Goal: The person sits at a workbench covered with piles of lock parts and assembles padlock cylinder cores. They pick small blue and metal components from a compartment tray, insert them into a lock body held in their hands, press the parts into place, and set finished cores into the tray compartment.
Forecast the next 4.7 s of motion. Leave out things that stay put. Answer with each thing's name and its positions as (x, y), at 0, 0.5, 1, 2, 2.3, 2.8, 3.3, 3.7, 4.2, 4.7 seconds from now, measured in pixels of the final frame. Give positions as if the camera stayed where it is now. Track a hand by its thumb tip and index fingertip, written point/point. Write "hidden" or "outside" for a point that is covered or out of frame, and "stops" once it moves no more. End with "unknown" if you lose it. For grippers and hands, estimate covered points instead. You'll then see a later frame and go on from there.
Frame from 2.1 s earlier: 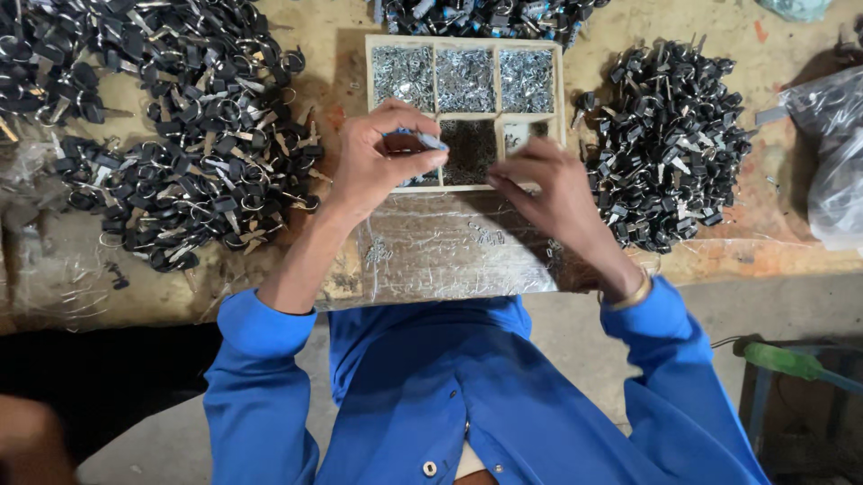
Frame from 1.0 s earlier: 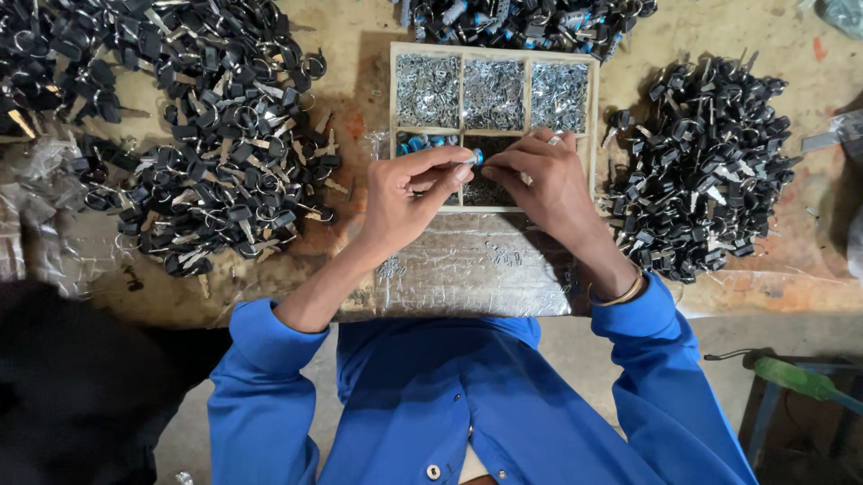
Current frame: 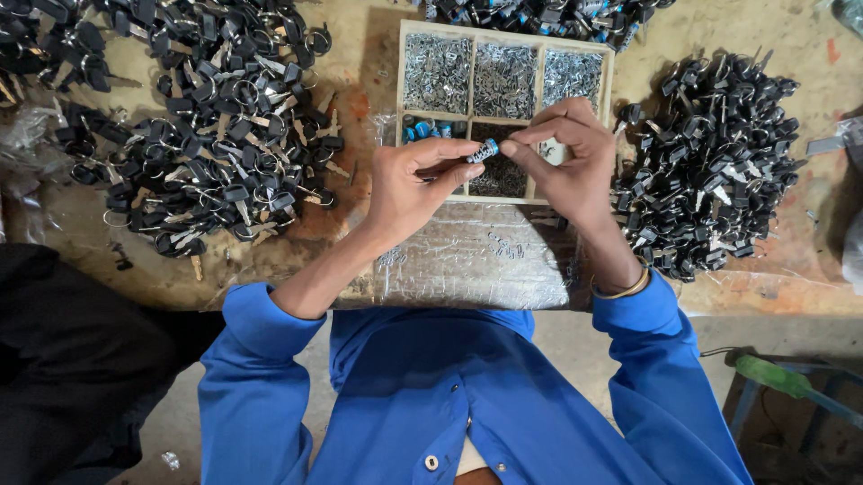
blue-capped metal lock cylinder core: (483, 151) (482, 159) (484, 159) (487, 153) (488, 160) (487, 159) (480, 165) (489, 163) (480, 170) (490, 162)
right hand: (507, 150)/(516, 139) (498, 158)/(491, 148) (497, 160)/(496, 147) (506, 162)/(509, 150) (509, 154)/(508, 143) (504, 157)/(503, 146) (496, 172)/(491, 160) (501, 167)/(501, 155) (490, 177)/(483, 167) (506, 167)/(509, 152)

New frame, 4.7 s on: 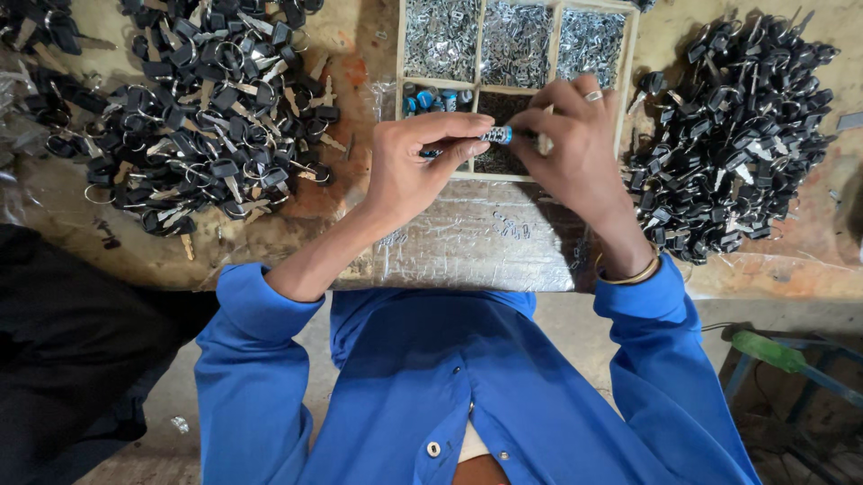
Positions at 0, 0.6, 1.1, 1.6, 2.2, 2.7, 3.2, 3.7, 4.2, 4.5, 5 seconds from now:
blue-capped metal lock cylinder core: (496, 135) (494, 137) (489, 139) (490, 144) (495, 140) (495, 137) (493, 136) (494, 134) (492, 131) (488, 124) (423, 215)
left hand: (478, 144)/(484, 124) (474, 142)/(486, 123) (481, 148)/(482, 128) (482, 153)/(483, 135) (478, 151)/(481, 135) (478, 147)/(478, 134) (478, 148)/(479, 135) (479, 146)/(482, 131) (478, 140)/(478, 126) (475, 134)/(473, 119) (414, 223)/(403, 209)
right hand: (513, 140)/(516, 124) (509, 138)/(509, 122) (503, 139)/(502, 125) (504, 145)/(502, 130) (512, 135)/(505, 119) (514, 119)/(528, 115) (510, 136)/(508, 122) (536, 144)/(500, 119) (577, 145)/(578, 129) (569, 212)/(574, 195) (513, 248)/(535, 255)

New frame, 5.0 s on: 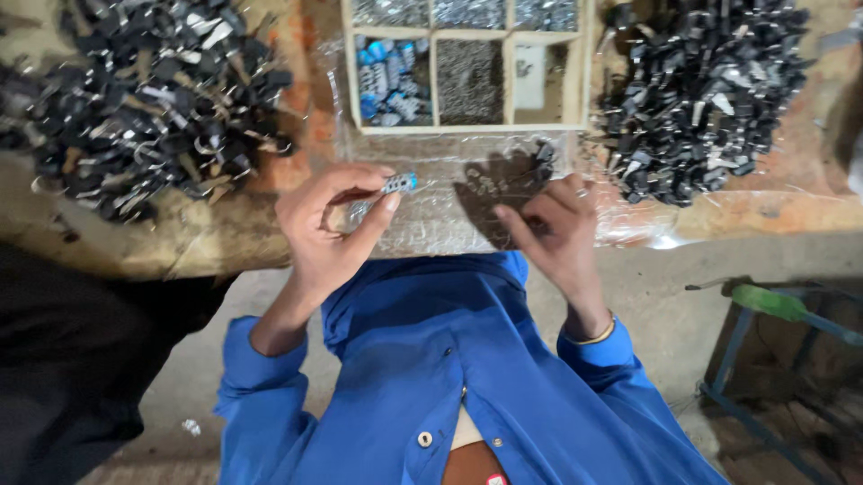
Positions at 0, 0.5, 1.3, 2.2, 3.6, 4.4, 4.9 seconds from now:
blue-capped metal lock cylinder core: (398, 183) (362, 229) (446, 244) (454, 252) (438, 254) (451, 247) (457, 247)
left hand: (390, 193)/(376, 178) (360, 244)/(346, 224) (440, 258)/(434, 241) (445, 267)/(442, 251) (432, 268)/(426, 251) (446, 262)/(439, 244) (446, 263)/(443, 246)
right hand: (497, 213)/(521, 218) (407, 255)/(399, 214) (467, 247)/(479, 230) (465, 259)/(480, 243) (503, 263)/(530, 220) (470, 251)/(473, 244) (467, 259)/(479, 249)

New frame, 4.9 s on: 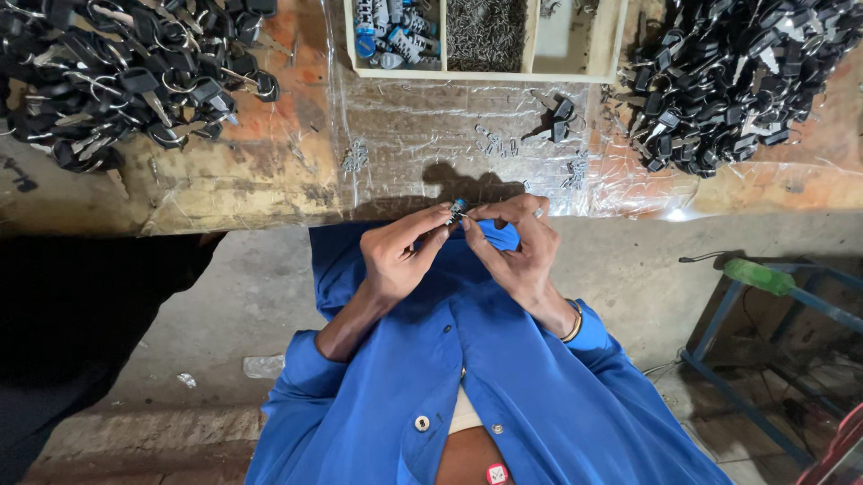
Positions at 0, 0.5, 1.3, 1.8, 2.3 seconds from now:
right hand: (467, 225)/(481, 214) (475, 225)/(480, 210) (484, 221)/(489, 209) (470, 220)/(475, 207) (478, 198)/(491, 164)

